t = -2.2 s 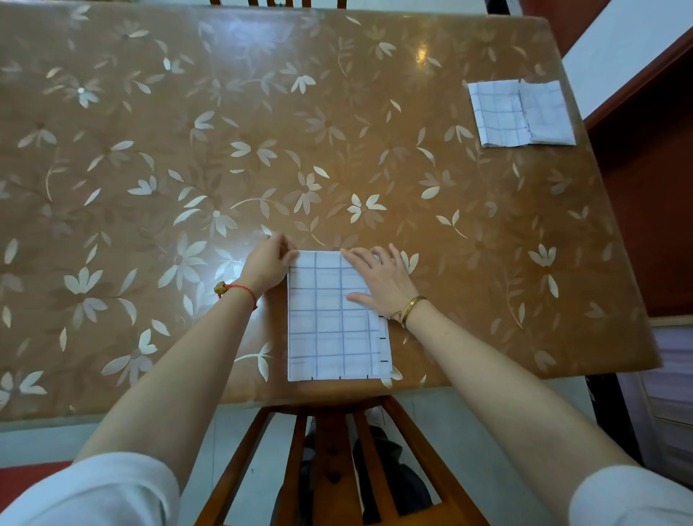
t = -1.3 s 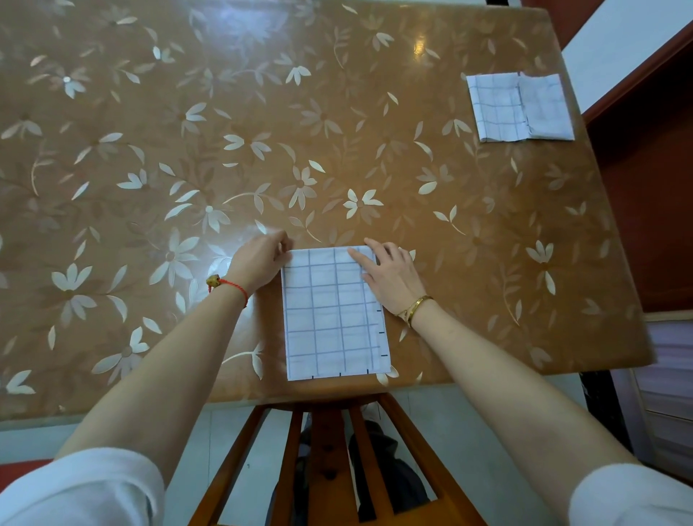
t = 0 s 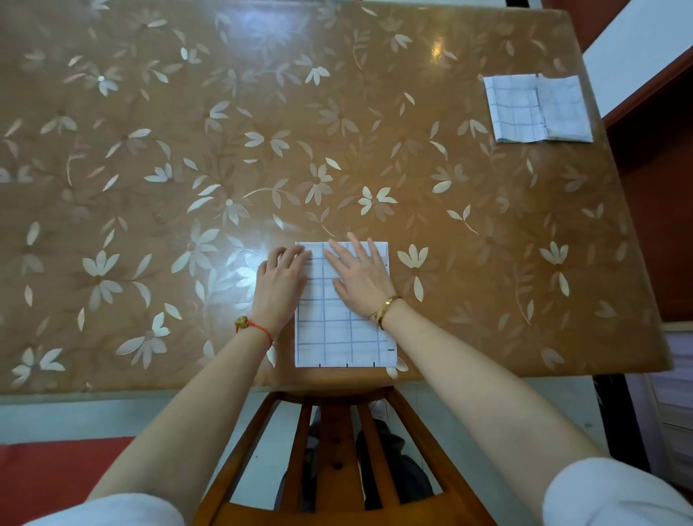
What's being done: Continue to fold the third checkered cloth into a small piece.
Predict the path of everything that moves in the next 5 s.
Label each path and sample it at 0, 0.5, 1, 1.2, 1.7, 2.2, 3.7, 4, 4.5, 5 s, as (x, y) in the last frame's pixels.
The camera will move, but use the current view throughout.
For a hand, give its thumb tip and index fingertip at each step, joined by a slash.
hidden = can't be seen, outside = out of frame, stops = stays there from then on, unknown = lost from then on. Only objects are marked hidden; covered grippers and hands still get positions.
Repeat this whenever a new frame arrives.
left hand: (298, 283)/(304, 257) (300, 278)/(302, 249) (289, 291)/(298, 254) (292, 314)/(294, 278) (295, 372)/(298, 351) (300, 325)/(293, 326) (292, 301)/(300, 291) (291, 300)/(308, 294) (300, 308)/(288, 310) (304, 319)/(291, 316)
right hand: (336, 277)/(329, 249) (381, 269)/(387, 241) (324, 272)/(313, 250) (324, 271)/(313, 250) (322, 273)/(312, 252) (391, 280)/(390, 278) (381, 298)/(375, 289) (399, 302)/(376, 301) (378, 303)/(384, 292) (398, 292)/(407, 290)

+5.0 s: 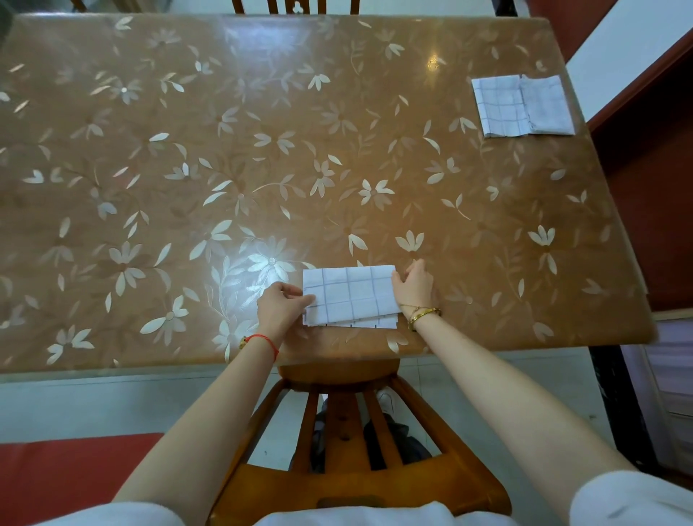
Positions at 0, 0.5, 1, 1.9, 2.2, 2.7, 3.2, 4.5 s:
left hand: (312, 297)/(299, 295) (311, 306)/(306, 319) (302, 313)/(299, 308) (305, 303)/(303, 279) (312, 304)/(313, 274) (309, 304)/(312, 275) (305, 310)/(302, 277) (296, 326)/(303, 324)
right hand: (397, 272)/(406, 272) (390, 296)/(400, 310) (389, 312)/(399, 321) (371, 287)/(367, 263) (337, 296)/(328, 268) (395, 300)/(391, 270) (336, 291)/(327, 267) (394, 344)/(393, 327)

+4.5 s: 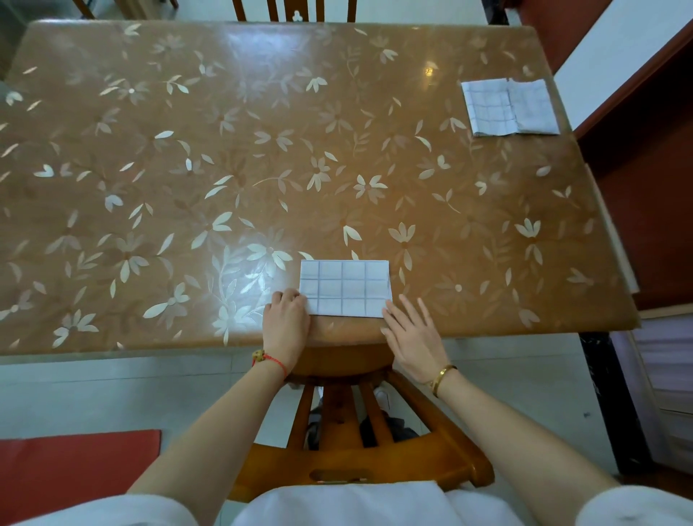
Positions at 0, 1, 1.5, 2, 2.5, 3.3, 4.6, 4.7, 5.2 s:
white checkered cloth: (345, 287) (359, 274) (399, 285) (522, 409) outside outside outside outside outside
left hand: (293, 311)/(300, 310) (337, 274)/(338, 263) (379, 292)/(385, 273) (469, 392)/(467, 374) (673, 509)/(666, 492) outside outside outside outside
right hand: (386, 327)/(386, 313) (405, 268)/(416, 257) (430, 288)/(413, 285) (574, 409)/(569, 409) outside outside outside outside outside

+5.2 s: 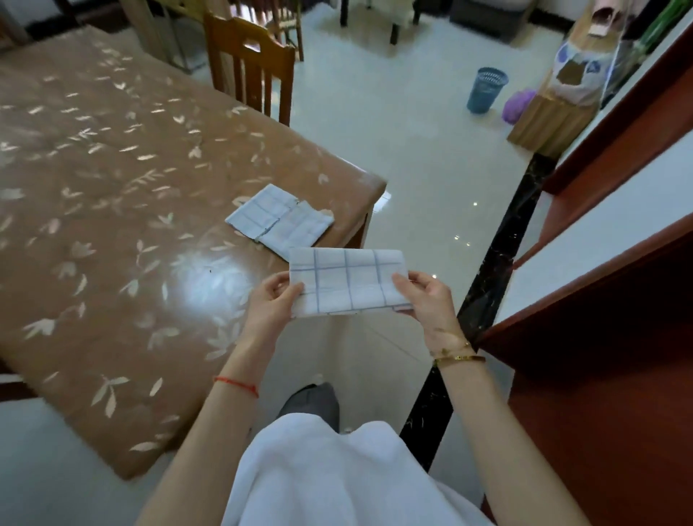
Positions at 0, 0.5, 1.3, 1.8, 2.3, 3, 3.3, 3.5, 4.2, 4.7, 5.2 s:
white checkered cloth: (349, 281) (303, 213) (235, 170) (229, 184) (232, 190) stops
left hand: (304, 283)/(305, 276) (269, 228)/(257, 214) (215, 197)/(197, 185) (211, 207)/(205, 196) (214, 214)/(208, 204) (216, 210)/(202, 203) (223, 215)/(211, 220) (233, 222)/(223, 228) (239, 226)/(233, 233) (270, 239)/(266, 244) (275, 239)/(270, 240)
right hand: (393, 275)/(394, 276) (338, 203)/(336, 196) (266, 156)/(262, 154) (258, 169)/(251, 166) (260, 173)/(255, 172) (264, 173)/(259, 175) (275, 174)/(272, 176) (282, 180)/(278, 183) (292, 181)/(288, 185) (313, 197)/(310, 202) (317, 198)/(312, 203)

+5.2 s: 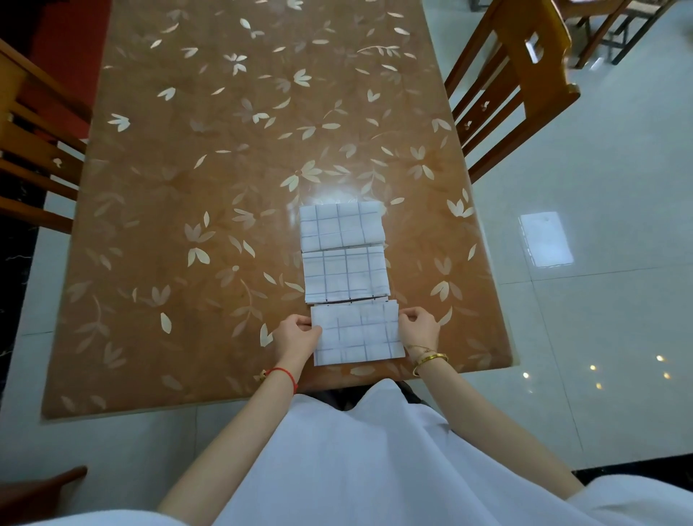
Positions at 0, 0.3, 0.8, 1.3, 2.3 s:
left hand: (316, 326)/(311, 322) (311, 324)/(308, 321) (304, 258)/(295, 235) (301, 259)/(297, 241) (310, 323)/(305, 314)
right hand: (406, 316)/(399, 313) (409, 312)/(403, 308) (392, 240)/(393, 225) (401, 248)/(395, 239) (408, 307)/(399, 303)

